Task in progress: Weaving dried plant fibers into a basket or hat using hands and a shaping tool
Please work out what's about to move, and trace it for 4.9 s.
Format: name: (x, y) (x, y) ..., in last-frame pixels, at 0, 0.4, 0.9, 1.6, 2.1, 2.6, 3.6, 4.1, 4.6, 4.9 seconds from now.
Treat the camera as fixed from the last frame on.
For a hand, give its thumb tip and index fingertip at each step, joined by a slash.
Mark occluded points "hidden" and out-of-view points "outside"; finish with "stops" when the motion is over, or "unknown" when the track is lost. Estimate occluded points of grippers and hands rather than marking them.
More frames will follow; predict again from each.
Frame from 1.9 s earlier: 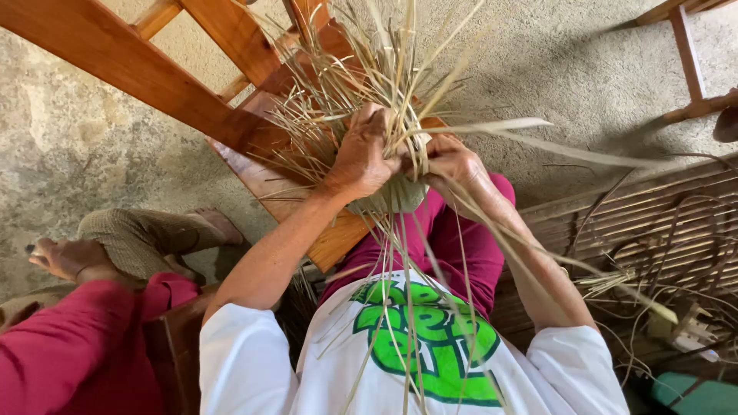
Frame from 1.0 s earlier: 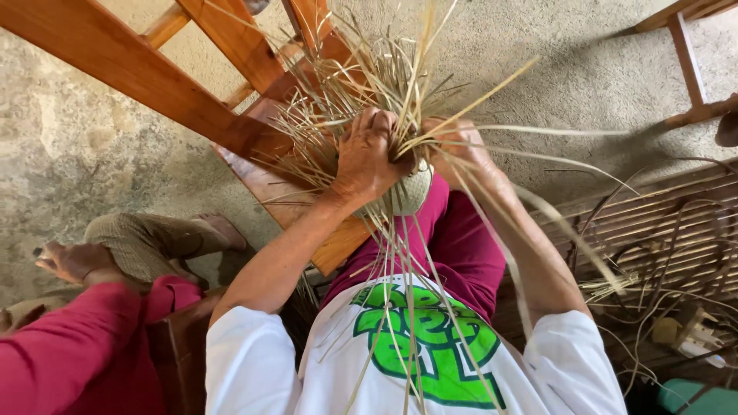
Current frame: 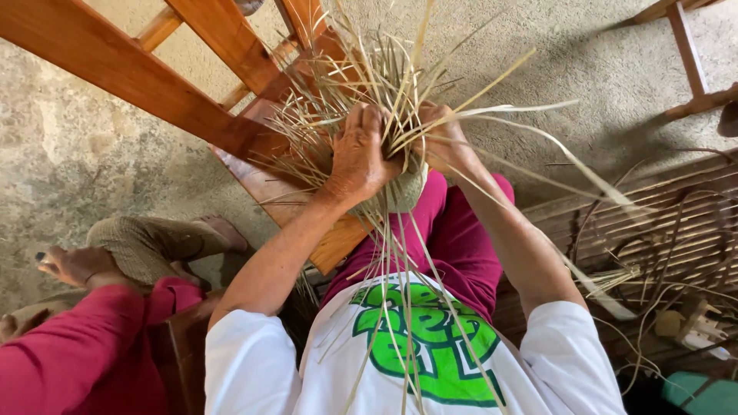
left hand: (396, 162)/(385, 122) (398, 158)/(385, 129) (393, 164)/(397, 138) (393, 142)/(392, 135) (379, 109)/(388, 105) (307, 68)/(232, 55) (418, 195)/(407, 164) (419, 192)/(412, 168) stops
right hand: (400, 128)/(397, 121) (414, 152)/(417, 153) (411, 147)/(415, 141) (414, 166)/(412, 156) (373, 222)/(373, 210) (473, 238)/(527, 210) (404, 150)/(416, 151) (415, 156)/(409, 152) (405, 147)/(416, 148) (418, 154)/(420, 150)

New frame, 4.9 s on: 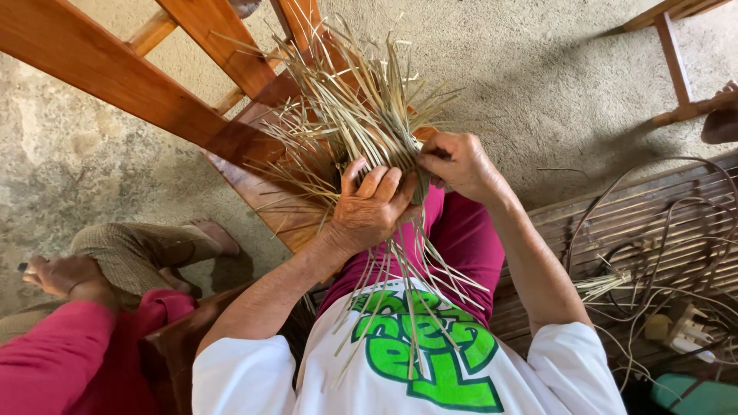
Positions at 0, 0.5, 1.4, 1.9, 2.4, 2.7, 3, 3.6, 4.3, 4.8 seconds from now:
left hand: (421, 205)/(415, 180) (421, 206)/(413, 183) (405, 169)/(403, 165) (354, 184)/(341, 189) (355, 191)/(341, 197) (345, 195)/(335, 192) (333, 185)/(332, 172) (356, 189)/(350, 184) (355, 190)/(347, 188) (319, 180)/(355, 184)
right hand: (419, 162)/(421, 158) (415, 159)/(418, 157) (422, 168)/(433, 131) (402, 187)/(413, 159) (375, 174)/(381, 144) (352, 187)/(367, 127) (357, 187)/(370, 127) (356, 186)/(369, 128) (411, 192)/(377, 179) (363, 152)/(367, 141)

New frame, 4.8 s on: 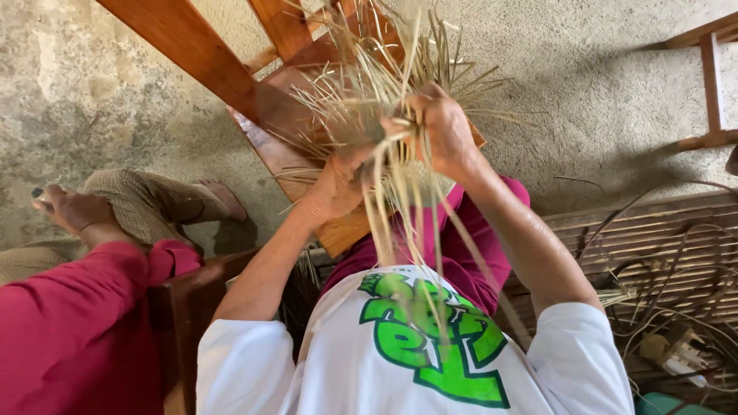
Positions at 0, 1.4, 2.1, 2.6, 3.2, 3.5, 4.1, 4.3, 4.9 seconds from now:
left hand: (348, 152)/(383, 162) (399, 173)/(396, 164) (361, 153)/(382, 138) (411, 161)/(394, 162) (386, 154)/(389, 114) (388, 140)/(382, 128) (406, 158)/(389, 138) (413, 168)/(398, 139) (406, 167)/(399, 143)
right hand: (395, 130)/(401, 120) (397, 146)/(400, 142) (416, 156)/(413, 151) (408, 170)/(408, 170) (398, 123)/(404, 114) (396, 154)/(400, 148) (393, 149)/(397, 147) (415, 130)/(431, 135) (407, 149)/(416, 148)

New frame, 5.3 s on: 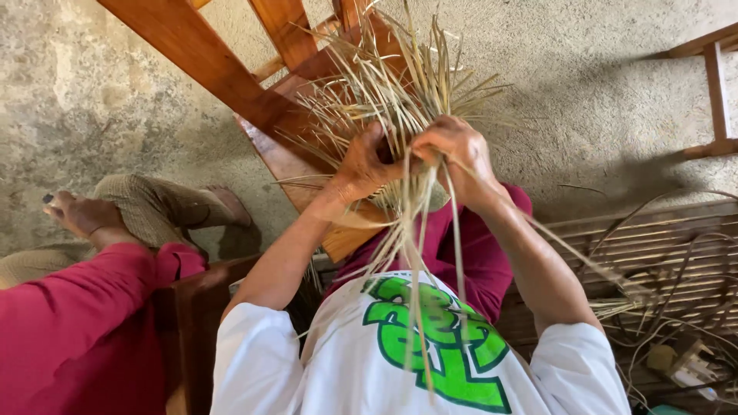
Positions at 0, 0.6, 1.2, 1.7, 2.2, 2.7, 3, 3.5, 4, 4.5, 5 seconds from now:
left hand: (429, 167)/(401, 143) (418, 164)/(413, 145) (429, 162)/(399, 144) (429, 159)/(399, 108) (426, 156)/(406, 115) (446, 170)/(408, 104) (435, 168)/(412, 102) (426, 164)/(416, 123) (424, 159)/(427, 133) (435, 155)/(428, 133) (436, 152)/(431, 131)
right hand: (417, 150)/(417, 152) (410, 163)/(423, 157) (433, 173)/(434, 176) (430, 179)/(439, 183) (442, 177)/(444, 178) (436, 173)/(437, 138) (432, 159)/(430, 129) (431, 160)/(443, 145) (449, 161)/(447, 151) (451, 166)/(459, 161) (473, 147)/(458, 141)

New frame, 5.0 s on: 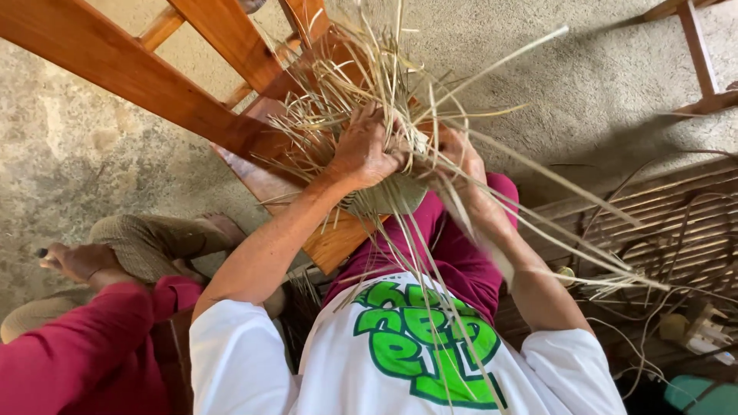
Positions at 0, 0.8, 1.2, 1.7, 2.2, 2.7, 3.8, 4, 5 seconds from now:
left hand: (406, 153)/(398, 134) (392, 151)/(400, 129) (392, 156)/(394, 121) (411, 157)/(414, 118) (408, 149)/(404, 140) (373, 106)/(374, 101) (416, 173)/(418, 155) (429, 201)/(412, 148) (398, 154)/(384, 158)
right hand: (439, 144)/(426, 140) (424, 148)/(426, 152) (424, 129)/(422, 127) (417, 180)/(415, 171) (424, 174)/(427, 157) (370, 213)/(374, 180) (429, 171)/(418, 145) (422, 173)/(420, 148) (410, 176)/(429, 141)

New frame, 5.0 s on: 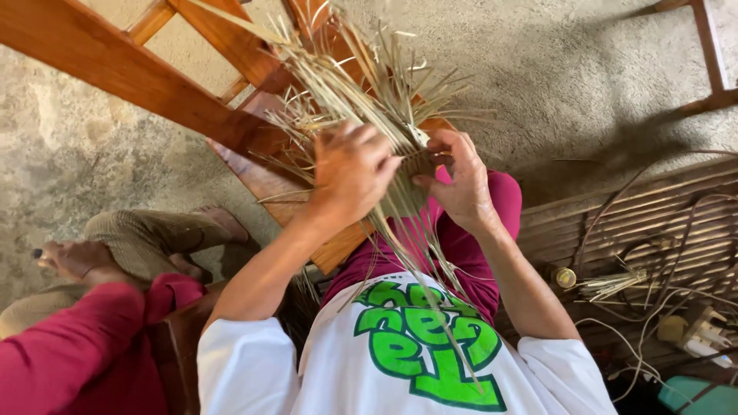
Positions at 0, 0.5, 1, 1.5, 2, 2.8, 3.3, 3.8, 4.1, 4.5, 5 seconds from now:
partly woven straw basket: (391, 161) (381, 165) (373, 164) (375, 166) (380, 166) (383, 163) (381, 166) (380, 166) (376, 166) (379, 164) (384, 165)
left hand: (398, 155)/(383, 159) (360, 183)/(348, 190) (353, 182)/(344, 185) (361, 180)/(348, 177) (353, 177)/(352, 178) (355, 178)/(354, 179) (360, 177)/(346, 185) (353, 179)/(349, 178) (370, 186)/(354, 180) (370, 177)/(354, 175) (381, 171)/(360, 172)
right hand: (410, 178)/(431, 142) (409, 177)/(406, 156) (359, 169)/(371, 119) (363, 172)/(380, 113) (363, 169)/(386, 109) (371, 200)/(362, 187) (342, 110)/(369, 106) (373, 186)/(381, 178) (366, 146)/(371, 151) (387, 163)/(388, 157) (391, 126)/(388, 121)

